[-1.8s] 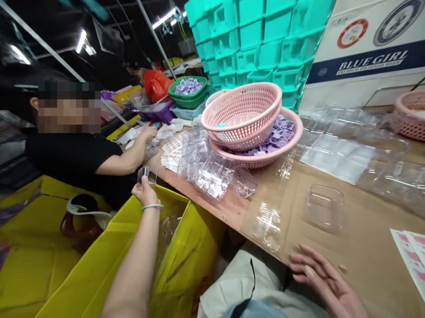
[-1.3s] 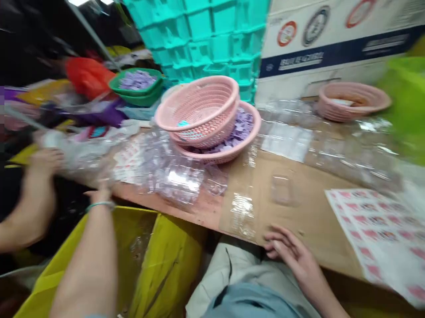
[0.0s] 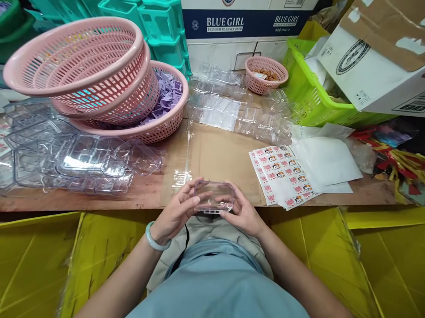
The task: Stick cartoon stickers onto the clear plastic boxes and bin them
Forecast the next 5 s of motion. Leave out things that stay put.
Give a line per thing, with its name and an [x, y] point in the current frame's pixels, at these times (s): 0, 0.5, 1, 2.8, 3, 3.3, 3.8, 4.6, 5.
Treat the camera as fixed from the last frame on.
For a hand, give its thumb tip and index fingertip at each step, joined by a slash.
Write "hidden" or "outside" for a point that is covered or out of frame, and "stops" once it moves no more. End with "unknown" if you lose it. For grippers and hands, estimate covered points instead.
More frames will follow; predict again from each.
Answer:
clear plastic box: hidden hidden hidden hidden hidden hidden hidden [241, 170] [222, 160]
left hand: [199, 194]/[203, 177] [199, 205]/[202, 186] [204, 221]/[202, 193] unknown
right hand: [222, 211]/[227, 180] [218, 212]/[219, 188] [223, 203]/[237, 182] [215, 202]/[213, 188] [216, 204]/[213, 194] [229, 217]/[224, 210] unknown

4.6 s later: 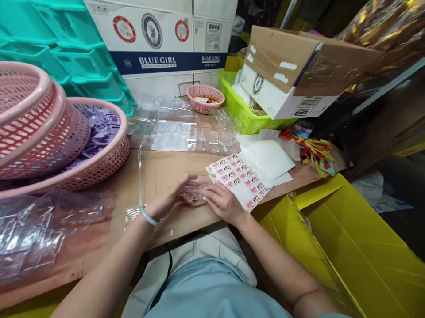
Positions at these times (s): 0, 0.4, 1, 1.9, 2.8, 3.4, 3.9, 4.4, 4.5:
clear plastic box: [195, 190] [177, 185] stops
cartoon sticker sheet: [239, 179] [237, 179] [222, 188] [226, 190] [224, 189] [227, 182] stops
cartoon sticker: hidden hidden hidden [218, 197] [217, 191] [201, 202] [195, 202] stops
left hand: [187, 171]/[197, 176] [163, 173]/[166, 177] [216, 201]/[214, 199] [215, 203]/[216, 202] [215, 200]/[212, 201] [199, 206]/[205, 203] [188, 213]/[193, 206] [161, 185]/[158, 176] [162, 182]/[158, 172]
right hand: [206, 199]/[199, 194] [235, 213]/[235, 189] [222, 219]/[215, 210] [216, 200]/[209, 195] [220, 190]/[216, 190] [205, 209]/[197, 199] [203, 198]/[206, 200] [197, 286]/[187, 252] [197, 276]/[186, 249]

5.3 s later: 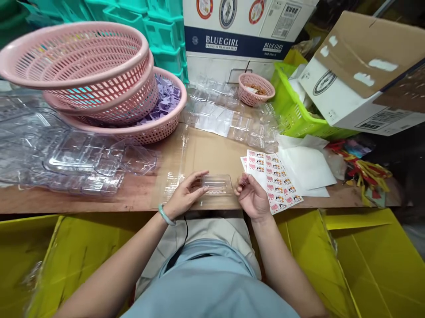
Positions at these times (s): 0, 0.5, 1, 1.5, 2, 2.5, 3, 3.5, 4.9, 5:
cartoon sticker: [240, 182] [237, 178] [216, 185] [218, 199] [240, 177] [245, 178] stops
left hand: [206, 189]/[208, 173] [209, 193]/[205, 175] [205, 191]/[204, 184] [207, 201]/[207, 205] [200, 171]/[195, 158] [202, 182]/[209, 170] [194, 183]/[201, 167] [197, 183]/[206, 171] [206, 184]/[201, 170] [205, 184]/[202, 170]
right hand: [247, 177]/[244, 178] [240, 178]/[241, 178] [222, 185]/[221, 187] [236, 190]/[233, 180] [244, 175]/[243, 178] stops

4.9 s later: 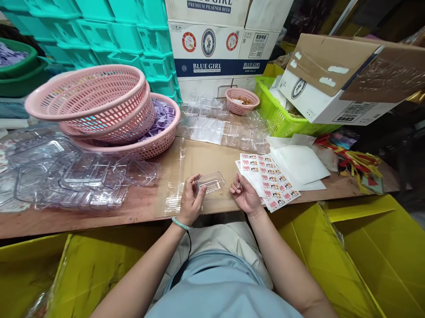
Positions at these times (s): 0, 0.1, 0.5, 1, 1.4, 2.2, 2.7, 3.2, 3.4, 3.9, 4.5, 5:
cartoon sticker: [237, 179] [237, 178] [237, 178] [230, 177] [217, 183] [212, 184] [212, 183] [212, 183] [211, 183] [211, 183] [211, 181] [214, 183]
left hand: [204, 188]/[199, 175] [204, 187]/[199, 175] [205, 188]/[201, 175] [210, 191]/[208, 176] [212, 194]/[210, 176] [212, 194]/[210, 175] [211, 194]/[210, 175] [211, 193]/[210, 175] [211, 193]/[210, 174] [211, 193]/[210, 175] [210, 180]/[210, 175] [210, 181]/[204, 171]
right hand: [239, 176]/[239, 179] [240, 176]/[239, 179] [239, 177]/[238, 181] [233, 175]/[234, 179] [217, 177]/[221, 184] [212, 180]/[218, 187] [211, 180]/[218, 187] [211, 179]/[218, 185] [211, 179]/[217, 185] [211, 178]/[215, 184] [213, 178]/[215, 179] [224, 175]/[221, 165]

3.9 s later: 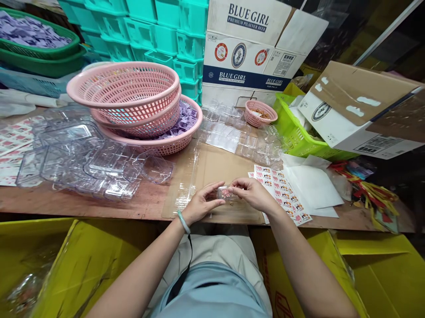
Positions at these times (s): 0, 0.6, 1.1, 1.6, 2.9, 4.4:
clear plastic box: [224, 193] [225, 192] [228, 191] [228, 192] [234, 186] [234, 181]
cartoon sticker: [227, 193] [226, 191] [230, 192] [230, 193] [254, 181] [240, 184]
left hand: [225, 202]/[226, 184] [226, 189]/[224, 184] [226, 190]/[219, 178] [227, 191]/[219, 177] [229, 188]/[232, 180] [235, 183]/[234, 186]
right hand: [228, 188]/[230, 193] [230, 187]/[230, 189] [242, 186]/[238, 176] [242, 187]/[237, 179] [270, 172]/[273, 164] [247, 178]/[244, 173]

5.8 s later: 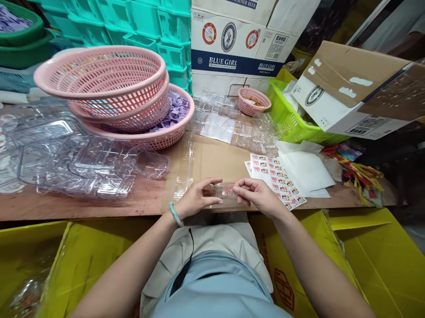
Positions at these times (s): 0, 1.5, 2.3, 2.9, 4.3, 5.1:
cartoon sticker: [229, 192] [233, 167] [231, 194] stops
left hand: [223, 201]/[223, 181] [218, 183]/[222, 174] [228, 206]/[229, 184] [228, 206]/[230, 185] [232, 196]/[229, 189] [228, 196]/[227, 188]
right hand: [234, 187]/[235, 192] [237, 163]/[236, 170] [231, 190]/[236, 196] [230, 191]/[235, 197] [254, 185]/[245, 173] [243, 185]/[238, 181]

